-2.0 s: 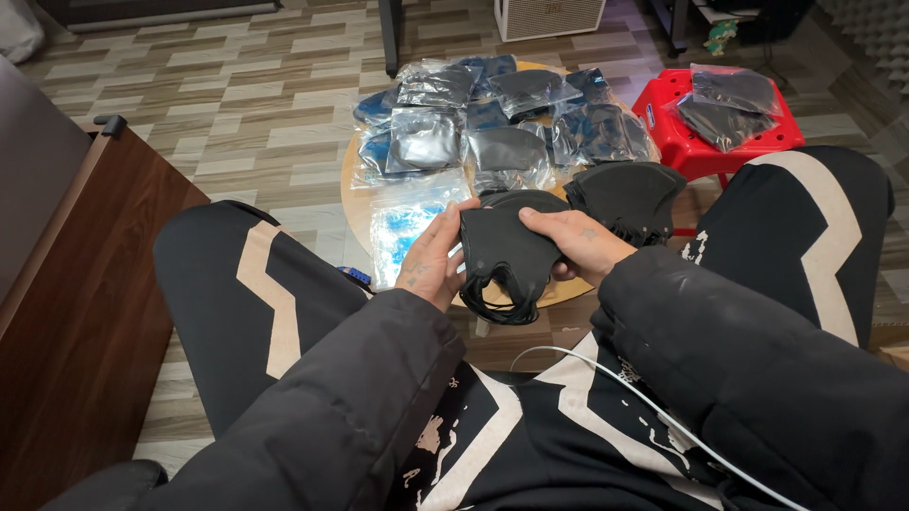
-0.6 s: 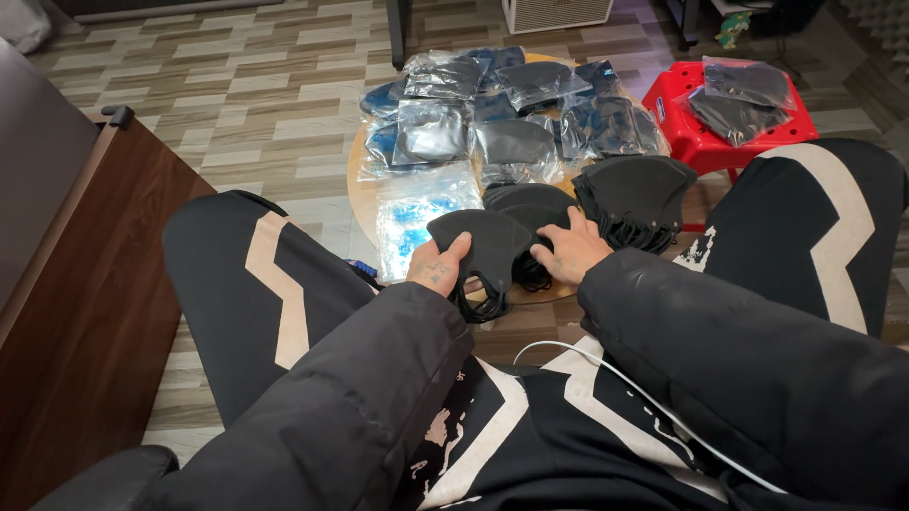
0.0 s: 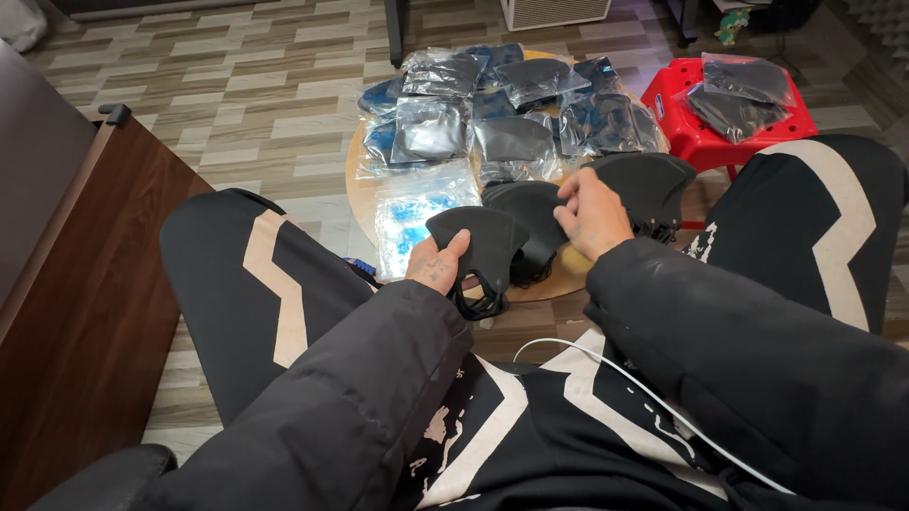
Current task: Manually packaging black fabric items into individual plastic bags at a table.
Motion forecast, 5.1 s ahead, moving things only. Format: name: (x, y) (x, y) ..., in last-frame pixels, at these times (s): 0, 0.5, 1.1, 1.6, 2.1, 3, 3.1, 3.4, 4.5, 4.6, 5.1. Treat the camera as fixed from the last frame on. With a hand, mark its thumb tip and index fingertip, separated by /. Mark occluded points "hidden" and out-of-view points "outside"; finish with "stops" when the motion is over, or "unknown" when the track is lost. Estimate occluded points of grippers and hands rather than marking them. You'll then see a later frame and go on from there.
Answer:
stack of black fabric masks: (477, 247) (465, 238) (498, 253) (509, 238) (509, 241) (511, 244) (515, 248) (504, 231) (554, 205) stops
single black fabric mask: (528, 212) (532, 228) (511, 236) hidden hidden hidden hidden hidden hidden hidden hidden
left hand: (482, 229)/(463, 233) (458, 217)/(441, 223) (485, 203)/(476, 223) (463, 198)/(481, 211) (455, 190)/(475, 185) (454, 188)/(489, 197) (480, 202)/(489, 213) (497, 210)/(485, 213) (470, 250)/(444, 238) (470, 246)/(449, 234) (433, 239)/(414, 237)
right hand: (560, 213)/(565, 198) (557, 201)/(551, 194) (530, 227)/(539, 221) (530, 203)/(529, 223) (527, 203)/(525, 235) (524, 203)/(522, 227) (525, 203)/(528, 234) (527, 192)/(532, 207) (566, 191)/(571, 198) (567, 193)/(573, 198) (576, 193)/(580, 198)

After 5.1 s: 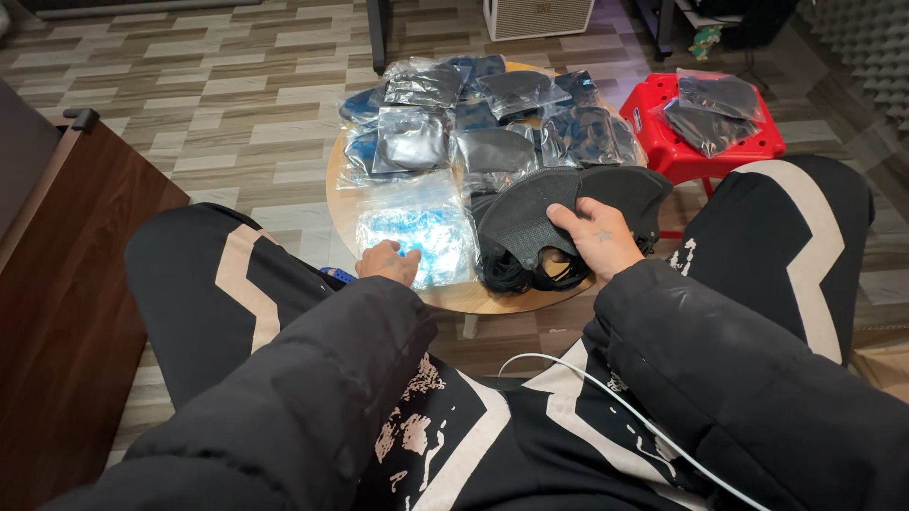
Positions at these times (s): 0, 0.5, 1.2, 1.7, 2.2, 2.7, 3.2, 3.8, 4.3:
stack of black fabric masks: (531, 217) (529, 217) (528, 219) (526, 162) (519, 183) (515, 212) (525, 200) (517, 225) (502, 271)
clear plastic bag: (416, 234) (415, 233) (416, 233) (443, 226) (478, 245) (485, 246) (487, 241) (495, 250) (491, 271)
left hand: (415, 251)/(396, 248) (397, 241)/(392, 225) (414, 219)/(402, 226) (447, 205)/(431, 204) (478, 233)/(467, 221) (489, 231)/(483, 214) (492, 229)/(483, 209) (495, 223)/(486, 203) (511, 229)/(510, 206)
right hand: (557, 206)/(561, 210) (556, 210)/(559, 213) (552, 208)/(555, 211) (536, 149)/(539, 136) (516, 177)/(514, 164) (518, 210)/(512, 202) (538, 194)/(540, 187) (526, 217)/(515, 204) (516, 249)/(504, 241)

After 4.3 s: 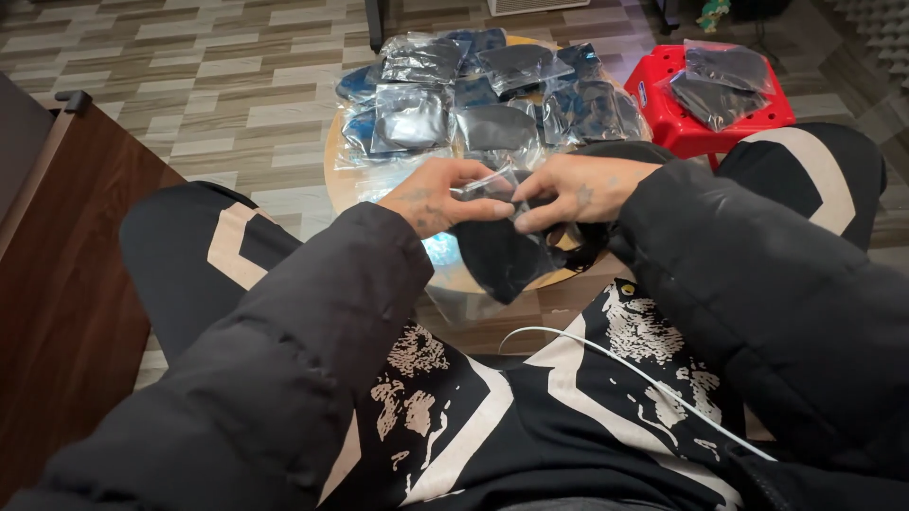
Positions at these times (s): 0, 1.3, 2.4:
stack of black fabric masks: (504, 248) (475, 185) (559, 125)
clear plastic bag: (493, 248) (478, 185) (550, 121)
left hand: (512, 204)/(511, 182) (471, 168)/(457, 165) (540, 169)/(531, 155)
right hand: (518, 225)/(505, 218) (520, 165)/(512, 176) (582, 161)/(589, 163)

